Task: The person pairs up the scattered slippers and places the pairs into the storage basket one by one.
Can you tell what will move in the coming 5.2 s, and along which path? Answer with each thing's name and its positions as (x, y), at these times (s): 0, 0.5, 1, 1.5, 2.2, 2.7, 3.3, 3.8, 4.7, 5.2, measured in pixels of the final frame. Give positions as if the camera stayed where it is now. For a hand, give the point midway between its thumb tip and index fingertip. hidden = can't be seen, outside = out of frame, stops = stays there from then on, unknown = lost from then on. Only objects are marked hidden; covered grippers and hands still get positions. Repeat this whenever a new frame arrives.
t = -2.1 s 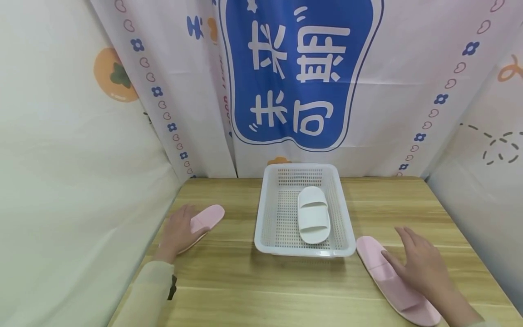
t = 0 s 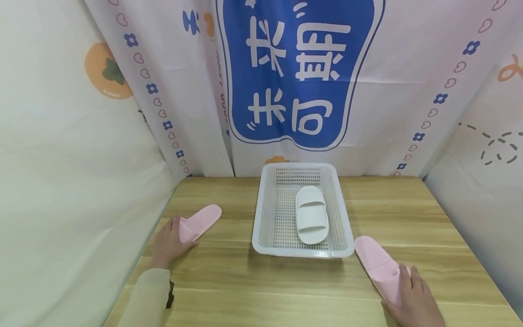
pink slipper: (195, 225) (194, 226) (194, 226) (193, 222) (199, 211) (203, 205) (207, 201) (212, 199) (226, 196) (232, 197)
pink slipper: (387, 273) (387, 274) (391, 268) (395, 255) (399, 241) (398, 233) (398, 227) (396, 222) (392, 213) (389, 212)
left hand: (182, 228) (181, 228) (180, 227) (180, 224) (186, 215) (190, 210) (193, 207) (198, 205) (212, 200) (217, 200)
right hand: (385, 283) (385, 282) (390, 275) (397, 264) (403, 253) (404, 247) (402, 237) (401, 233) (398, 224) (395, 222)

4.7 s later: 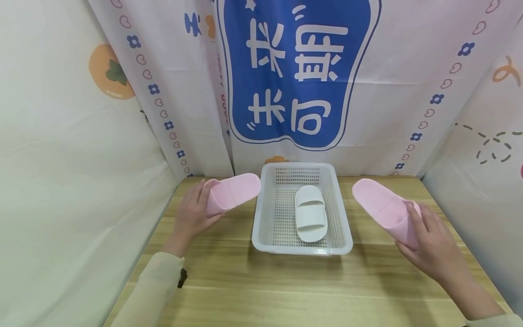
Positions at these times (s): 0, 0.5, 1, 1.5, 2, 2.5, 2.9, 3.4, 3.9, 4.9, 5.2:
pink slipper: (226, 194) (232, 195) (237, 195) (243, 195) (249, 196) (254, 197) (258, 198) (263, 200) (268, 201) (277, 206) (279, 207)
pink slipper: (389, 210) (385, 209) (378, 206) (369, 204) (362, 203) (354, 202) (348, 203) (343, 205) (341, 207) (334, 210) (332, 212)
left hand: (213, 199) (217, 198) (222, 199) (229, 199) (235, 200) (241, 201) (245, 202) (251, 204) (256, 205) (267, 209) (271, 210)
right hand: (395, 221) (392, 219) (385, 217) (375, 216) (370, 216) (364, 214) (357, 215) (353, 216) (347, 217) (340, 221) (338, 222)

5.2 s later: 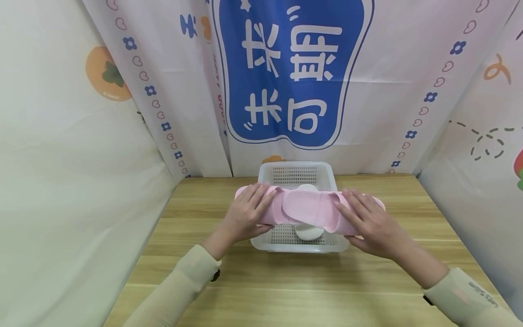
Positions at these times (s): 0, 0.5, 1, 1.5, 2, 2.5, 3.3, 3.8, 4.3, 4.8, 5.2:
pink slipper: (276, 205) (276, 208) (279, 210) (281, 212) (284, 213) (286, 215) (289, 215) (290, 215) (292, 217) stops
pink slipper: (328, 210) (325, 212) (323, 213) (321, 214) (319, 214) (318, 215) (316, 215) stops
left hand: (268, 209) (273, 210) (277, 212) (280, 213) (283, 214) (286, 216) (290, 216) stops
right hand: (334, 220) (329, 220) (325, 222) (324, 223) (319, 221) (318, 223) (314, 220) stops

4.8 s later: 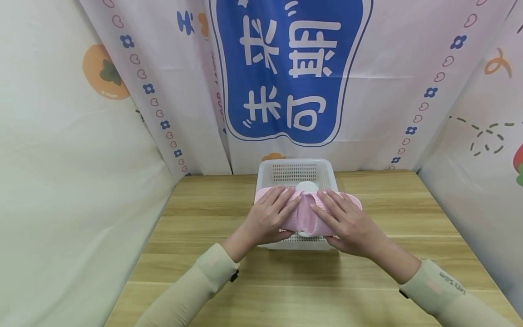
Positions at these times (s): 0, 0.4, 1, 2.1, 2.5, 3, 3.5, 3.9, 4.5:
right hand: (311, 220) (311, 221) (308, 222) (312, 238) (310, 237) (311, 238) (309, 238) (309, 237) (308, 234)

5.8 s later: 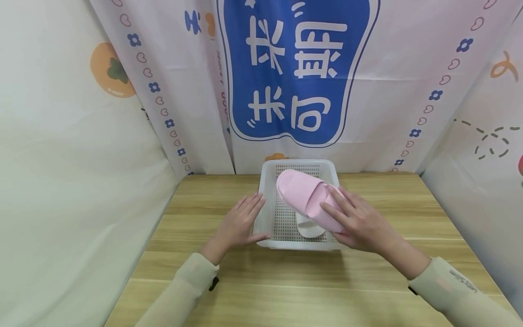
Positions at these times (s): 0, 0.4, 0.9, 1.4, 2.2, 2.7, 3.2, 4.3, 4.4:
pink slipper: (302, 193) (302, 190) (301, 188) (297, 184) (291, 178) (288, 178) (286, 177) (281, 185) (282, 185)
pink slipper: (322, 206) (319, 204) (316, 201) (309, 197) (299, 194) (293, 192) (286, 193) hidden hidden
right hand: (318, 217) (316, 215) (310, 211) (304, 206) (292, 198) (286, 194) (279, 194) (268, 196) (268, 196)

